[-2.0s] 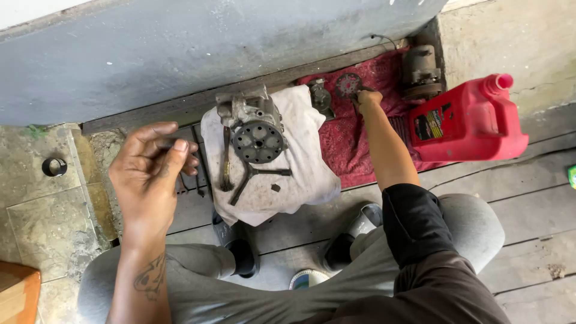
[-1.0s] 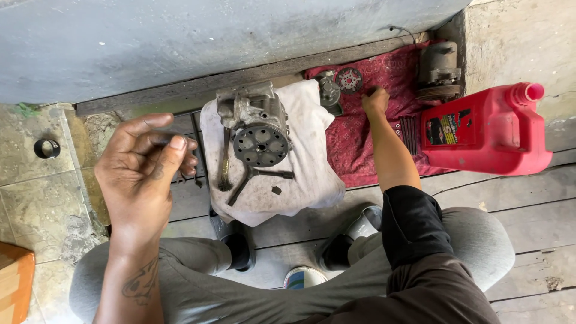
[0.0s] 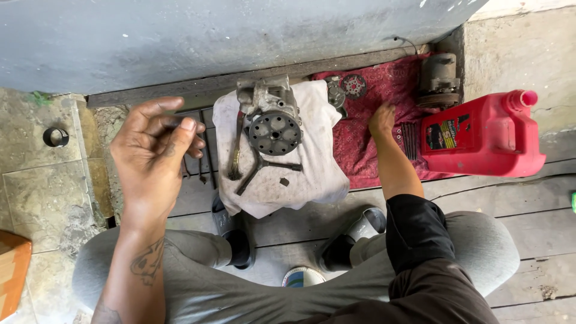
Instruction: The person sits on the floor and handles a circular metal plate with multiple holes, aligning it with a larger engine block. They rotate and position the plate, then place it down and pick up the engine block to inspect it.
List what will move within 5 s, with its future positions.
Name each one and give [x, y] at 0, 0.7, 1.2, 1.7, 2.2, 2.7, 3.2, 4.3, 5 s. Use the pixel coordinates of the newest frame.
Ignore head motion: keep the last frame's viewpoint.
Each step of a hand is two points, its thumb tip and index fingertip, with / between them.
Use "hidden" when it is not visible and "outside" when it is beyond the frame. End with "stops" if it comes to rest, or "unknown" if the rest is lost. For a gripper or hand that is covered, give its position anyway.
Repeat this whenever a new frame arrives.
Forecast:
round metal valve plate with holes: [275, 133] [275, 133] [275, 133] [298, 141] [298, 138] [298, 138] [298, 140] [299, 141] [316, 127]
left hand: [191, 125]/[179, 103] [174, 124]/[160, 104] [241, 129]/[240, 114] [283, 158]/[279, 127] [289, 158]/[276, 124] [287, 155]/[278, 123] [287, 159]/[277, 127] [286, 159]/[278, 126] [296, 146]/[287, 112]
right hand: [377, 116]/[388, 106] [391, 88]/[392, 85] [343, 127]/[339, 108] [316, 161]/[325, 121] [316, 157]/[319, 121] [315, 156]/[319, 121] [314, 155]/[319, 122] [314, 158]/[321, 124] [332, 148]/[352, 102]

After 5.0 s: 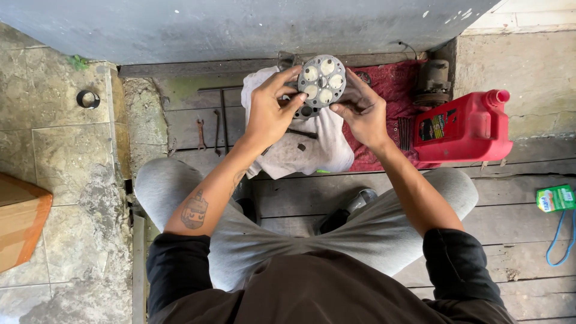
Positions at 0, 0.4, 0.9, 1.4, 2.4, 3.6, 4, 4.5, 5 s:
round metal valve plate with holes: [321, 80] [323, 73] [331, 70] [322, 91] [318, 92] [322, 85] [323, 83] [332, 92] [342, 80]
left hand: [304, 98]/[300, 66] [302, 92]/[296, 65] [300, 84]/[301, 70] [302, 93]/[296, 73] [304, 97]/[306, 91] [301, 101]/[297, 83] [293, 99]/[293, 86] [307, 120]/[315, 111] [304, 118]/[298, 114]
right hand: [330, 107]/[349, 68] [338, 101]/[354, 66] [354, 90]/[361, 79] [351, 96]/[347, 95] [370, 82]/[335, 88] [337, 98]/[337, 82] [338, 92]/[337, 76] [341, 96]/[343, 55] [364, 79]/[344, 66]

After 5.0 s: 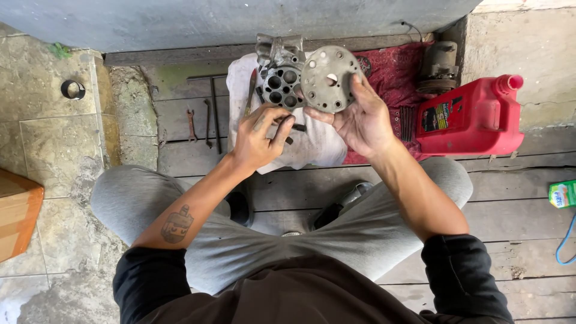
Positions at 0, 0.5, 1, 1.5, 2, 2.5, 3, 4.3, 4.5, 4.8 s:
round metal valve plate with holes: [331, 79] [348, 72] [340, 78] [321, 93] [317, 99] [316, 105] [318, 108] stops
small dark scrap of sandpaper: [289, 140] [287, 137] [299, 91] [313, 109] hidden hidden hidden hidden hidden hidden
left hand: [292, 120]/[286, 115] [278, 143]/[289, 134] [291, 102]/[293, 91] [309, 108]/[315, 106] [306, 97]/[296, 72] [304, 99]/[300, 84] [305, 110]/[302, 88] [306, 91]/[307, 96] [309, 105]/[307, 98] [313, 106]/[310, 102]
right hand: [357, 78]/[336, 62] [400, 65]/[349, 50] [387, 66]/[348, 62] [367, 82]/[316, 85] [354, 87]/[326, 75] [349, 91]/[326, 86] [347, 91]/[327, 86] [345, 89]/[324, 93] [340, 90]/[317, 95] [346, 90]/[328, 95]

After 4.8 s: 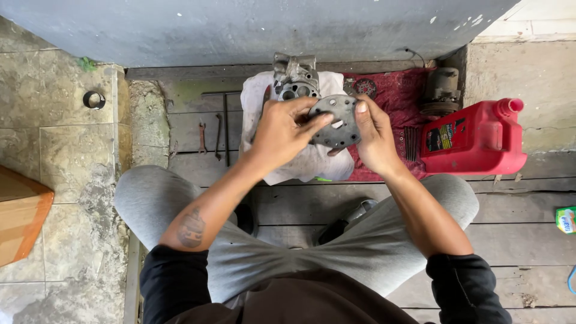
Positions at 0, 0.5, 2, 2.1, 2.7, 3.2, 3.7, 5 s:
left hand: [329, 118]/[326, 114] [325, 107]/[318, 113] [322, 131]/[324, 107] [322, 132]/[324, 110] [315, 125]/[323, 104] [319, 133]/[329, 113] [313, 123]/[325, 102] [322, 109]/[327, 95]
right hand: [359, 104]/[342, 109] [327, 114]/[329, 104] [337, 101]/[338, 104] [336, 106]/[334, 105] [341, 106]/[335, 101] [326, 116]/[332, 108] [351, 99]/[334, 97] [341, 99]/[338, 104]

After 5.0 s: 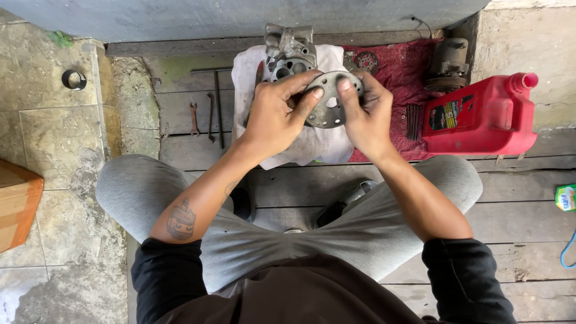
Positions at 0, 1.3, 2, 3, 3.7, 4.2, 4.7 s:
round metal valve plate with holes: [331, 100] [321, 77] [328, 89] [331, 93] [325, 90] [323, 88] [326, 84]
small dark scrap of sandpaper: hidden [358, 61] [354, 76] hidden [330, 86] [327, 87] [327, 90]
left hand: [318, 92]/[324, 76] [305, 75]/[301, 56] [313, 85]/[316, 72] [317, 100]/[321, 70] [306, 89]/[312, 61] [301, 83]/[311, 61] [304, 84]/[310, 59]
right hand: [340, 80]/[336, 86] [361, 72]/[368, 57] [341, 83]/[356, 77] [332, 96]/[341, 70] [336, 95]/[332, 82] [336, 94]/[334, 83] [327, 96]/[331, 89]

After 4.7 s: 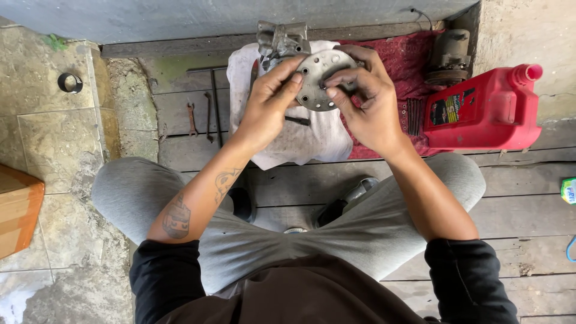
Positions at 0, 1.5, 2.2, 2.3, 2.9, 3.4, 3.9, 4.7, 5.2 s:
round metal valve plate with holes: [324, 81] [327, 93] [327, 94] [326, 94] [323, 98] [322, 99] stops
left hand: [302, 81]/[308, 55] [318, 77]/[315, 62] [315, 80]/[314, 69] [315, 82]/[305, 59] [311, 88]/[313, 69] [314, 95]/[315, 70] [310, 86]/[315, 71] [313, 85]/[313, 72] [317, 99]/[317, 74]
right hand: [326, 93]/[330, 86] [330, 92]/[333, 70] [328, 88]/[328, 71] [327, 90]/[326, 73] [324, 98]/[325, 78] [327, 97]/[329, 76] stops

